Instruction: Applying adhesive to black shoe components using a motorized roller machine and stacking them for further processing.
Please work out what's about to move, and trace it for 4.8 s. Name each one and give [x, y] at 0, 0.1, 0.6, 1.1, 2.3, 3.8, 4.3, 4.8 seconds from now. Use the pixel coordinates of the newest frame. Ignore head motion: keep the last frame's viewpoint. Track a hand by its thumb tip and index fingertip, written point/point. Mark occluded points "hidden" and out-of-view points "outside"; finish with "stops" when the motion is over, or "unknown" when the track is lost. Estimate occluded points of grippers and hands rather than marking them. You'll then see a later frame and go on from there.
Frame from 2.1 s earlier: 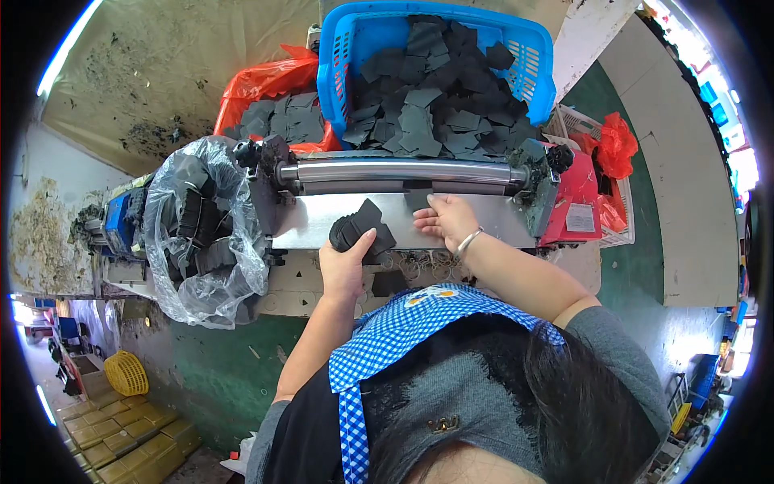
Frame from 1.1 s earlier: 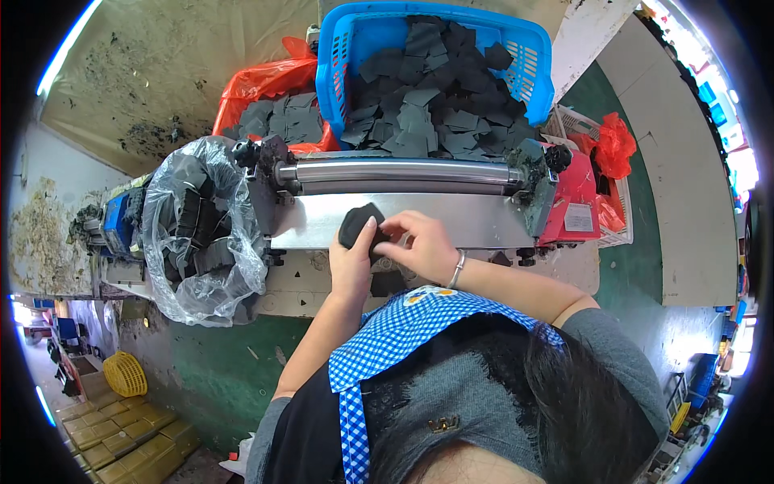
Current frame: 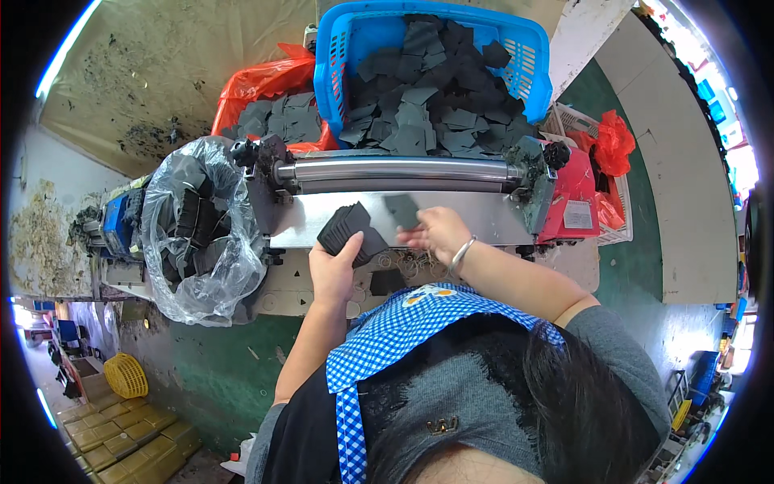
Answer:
stack of black shoe pieces: [351, 232] [350, 232] [353, 232] [355, 227] [365, 229] [373, 235] [359, 234] [364, 233]
black shoe piece: [403, 211] [419, 193] hidden hidden hidden hidden hidden hidden
left hand: [362, 234]/[356, 220] [361, 233]/[355, 219] [364, 230]/[360, 221] [361, 231]/[358, 225] [371, 234]/[370, 236] [380, 239]/[381, 240] [365, 235]/[367, 232] [370, 234]/[369, 229]
right hand: [415, 208]/[410, 214] [425, 196]/[421, 203] [412, 207]/[409, 211] [410, 208]/[406, 215] [393, 233]/[392, 230] [389, 249]/[392, 245] [420, 198]/[420, 206] [406, 214]/[407, 218]

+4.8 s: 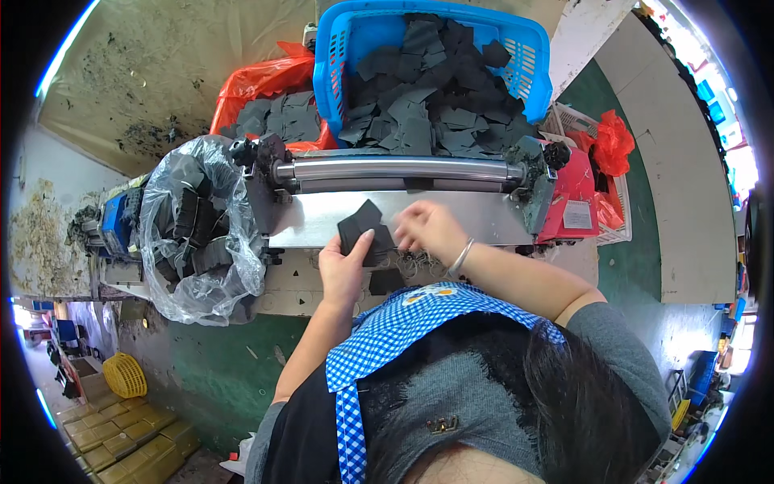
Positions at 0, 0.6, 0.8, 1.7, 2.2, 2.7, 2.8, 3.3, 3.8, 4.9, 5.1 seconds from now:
stack of black shoe pieces: [364, 232] [369, 232] [361, 230] [368, 232] [371, 226] [381, 235] [365, 240] hidden hidden hidden hidden
thin stack of black shoe pieces: [386, 281] [386, 281] [386, 281] [386, 281] [386, 281] [386, 281] [386, 281] [393, 281] hidden [383, 237] [382, 236]
left hand: [370, 233]/[370, 228] [375, 237]/[376, 234] [368, 232]/[368, 229] [376, 233]/[378, 233] [381, 227]/[385, 231] [380, 233]/[387, 233] [368, 229]/[374, 230] [391, 266]/[383, 270] [398, 296]/[395, 282] [359, 241]/[363, 237] [357, 235]/[364, 233]
right hand: [407, 214]/[407, 218] [400, 228]/[401, 229] [414, 211]/[411, 218] [388, 239]/[390, 243] [391, 232]/[391, 239] [403, 236]/[409, 247] [410, 222]/[414, 232] [426, 199]/[421, 211] [445, 216]/[441, 224] [410, 228]/[408, 225] [409, 228]/[406, 229]

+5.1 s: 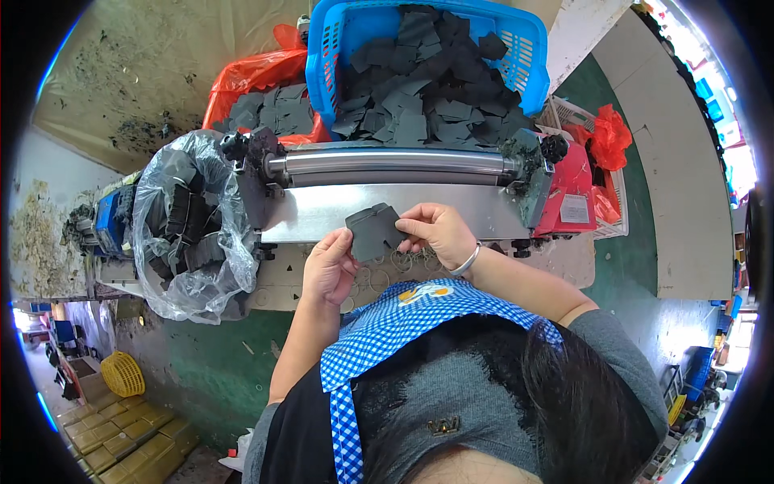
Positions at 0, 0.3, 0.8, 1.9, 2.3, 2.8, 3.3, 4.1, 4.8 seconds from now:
thin stack of black shoe pieces: [375, 231] [373, 226] [349, 224] hidden hidden hidden hidden hidden hidden
left hand: [349, 230]/[357, 227] [337, 227]/[345, 229] [334, 229]/[338, 234] [336, 233]/[336, 228] [346, 238]/[344, 234] [314, 238]/[312, 233] [321, 184]/[338, 178] [645, 293]/[640, 295] [615, 289]/[606, 281]
right hand: [402, 222]/[400, 223] [407, 217]/[406, 223] [409, 211]/[411, 225] [425, 179]/[422, 194] [404, 134]/[433, 118] [470, 76]/[489, 57] [480, 121]/[491, 79] [638, 318]/[646, 297] [622, 297]/[626, 304]

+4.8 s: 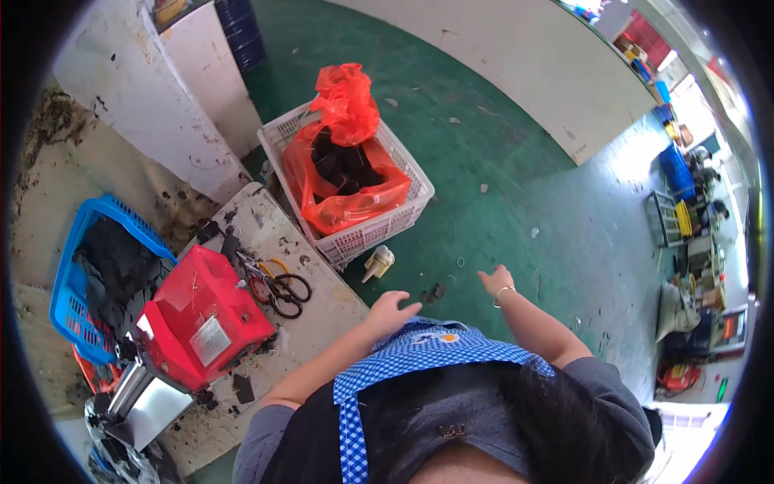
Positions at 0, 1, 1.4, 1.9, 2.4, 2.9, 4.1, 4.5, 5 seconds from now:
banded bundle of black pieces: hidden [377, 199] [362, 208] [405, 268] [403, 272] [397, 268] [418, 249] [411, 229] [413, 230]
banded bundle of black pieces: hidden hidden hidden hidden hidden hidden [399, 271] [401, 250] [404, 247]
banded bundle of black pieces: hidden hidden hidden hidden hidden hidden [363, 193] [329, 157] [337, 159]
left hand: [421, 308]/[411, 297] [401, 266]/[402, 267] [351, 222]/[355, 220] [405, 266]/[398, 273] [404, 267]/[397, 278] [399, 262]/[391, 272] [402, 282]/[372, 263] [407, 252]/[389, 251] [404, 242]/[396, 259]
right hand: [478, 272]/[498, 267] [373, 199]/[367, 179] [372, 194]/[357, 179] [372, 236]/[357, 215] [376, 233]/[379, 208] [378, 220]/[378, 212] [378, 203]/[373, 185] [330, 166]/[338, 151] [337, 184]/[345, 152]

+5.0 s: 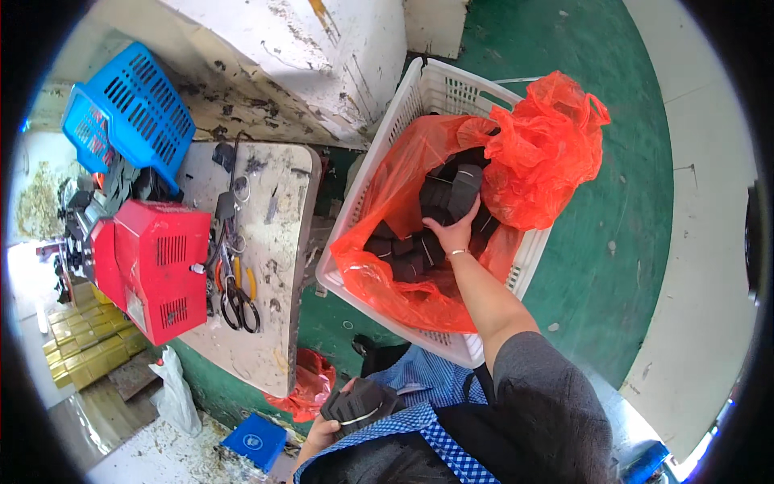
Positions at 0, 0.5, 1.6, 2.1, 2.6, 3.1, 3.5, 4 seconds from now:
banded bundle of black pieces: [386, 402] hidden [389, 399] [359, 370] hidden hidden hidden hidden
banded bundle of black pieces: [356, 407] [343, 409] [357, 402] [319, 382] [244, 436] [165, 415] [131, 360] [114, 296]
banded bundle of black pieces: [463, 191] [466, 187] [464, 168] [487, 187] [262, 425] [178, 396] [138, 332] [130, 274]
banded bundle of black pieces: hidden [433, 188] [438, 181] [452, 201] [238, 394] [168, 387] [152, 349] [141, 296]
left hand: [342, 427]/[351, 388] [316, 430]/[322, 412] [331, 410]/[351, 387] [292, 399]/[319, 363] [236, 438]/[249, 403] [160, 409]/[171, 397] [125, 357]/[135, 347] [108, 293]/[119, 285]
right hand: [429, 218]/[481, 194] [430, 186]/[465, 196] [464, 161]/[459, 164] [493, 196]/[487, 181] [288, 436]/[248, 413] [180, 406]/[176, 387] [140, 346]/[146, 334] [127, 285]/[139, 280]

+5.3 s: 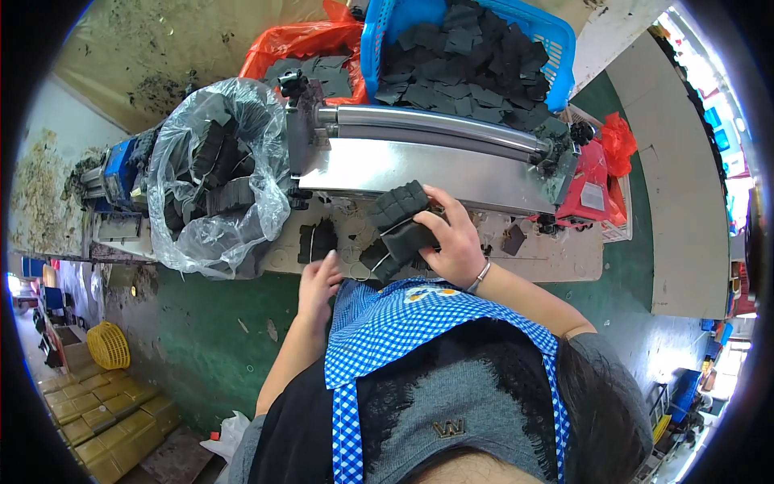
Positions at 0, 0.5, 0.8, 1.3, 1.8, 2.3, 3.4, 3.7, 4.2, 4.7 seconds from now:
banded bundle of black pieces: [404, 218] [393, 246] [399, 232] [420, 233] [426, 220] [430, 239] [470, 264] [481, 249] [427, 185] [402, 186]
left hand: [334, 255]/[330, 259] [404, 271]/[367, 203] [397, 238]/[375, 207] [415, 247]/[398, 217] [409, 236]/[390, 212] [388, 248]/[399, 233] [390, 230]/[390, 230] [393, 220]/[379, 218] [438, 187]/[442, 177] [419, 194]/[422, 181]
right hand: [425, 242]/[419, 218] [418, 225]/[408, 217] [398, 269]/[427, 192] [429, 259]/[451, 200] [441, 240]/[458, 197] [468, 244]/[449, 211] [488, 259]/[470, 257] [501, 248]/[484, 241] [434, 225]/[459, 180] [436, 202]/[437, 194]

